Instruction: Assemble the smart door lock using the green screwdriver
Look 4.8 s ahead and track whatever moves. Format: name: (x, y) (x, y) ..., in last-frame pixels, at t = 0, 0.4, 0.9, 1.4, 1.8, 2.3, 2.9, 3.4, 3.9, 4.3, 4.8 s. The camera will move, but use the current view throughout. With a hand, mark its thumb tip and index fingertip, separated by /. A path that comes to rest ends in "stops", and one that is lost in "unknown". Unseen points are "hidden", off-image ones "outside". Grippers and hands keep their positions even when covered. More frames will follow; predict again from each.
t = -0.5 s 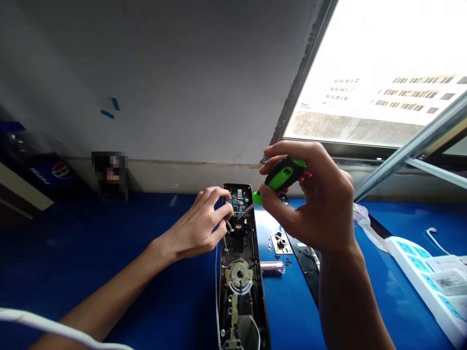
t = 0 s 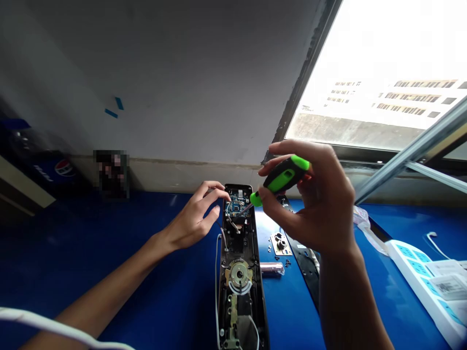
green and black screwdriver: (273, 183) (244, 190) (240, 189) (249, 189) (251, 189) (248, 191) (247, 190) (251, 190) (258, 190) (251, 192) (268, 192)
left hand: (219, 209)/(231, 204) (218, 216)/(227, 213) (225, 217)/(227, 217) (227, 223)/(229, 215) (228, 221)/(227, 214) (228, 222)/(230, 215) (225, 219)/(228, 214) (222, 213)/(228, 212) (230, 231)/(232, 214) (229, 231)/(228, 216) (229, 224)/(230, 222)
right hand: (266, 196)/(269, 156) (243, 194)/(230, 167) (227, 192)/(225, 167) (237, 190)/(239, 180) (246, 193)/(241, 178) (245, 195)/(234, 168) (242, 197)/(234, 168) (243, 193)/(241, 171) (254, 193)/(248, 175) (248, 192)/(236, 180) (263, 193)/(265, 171)

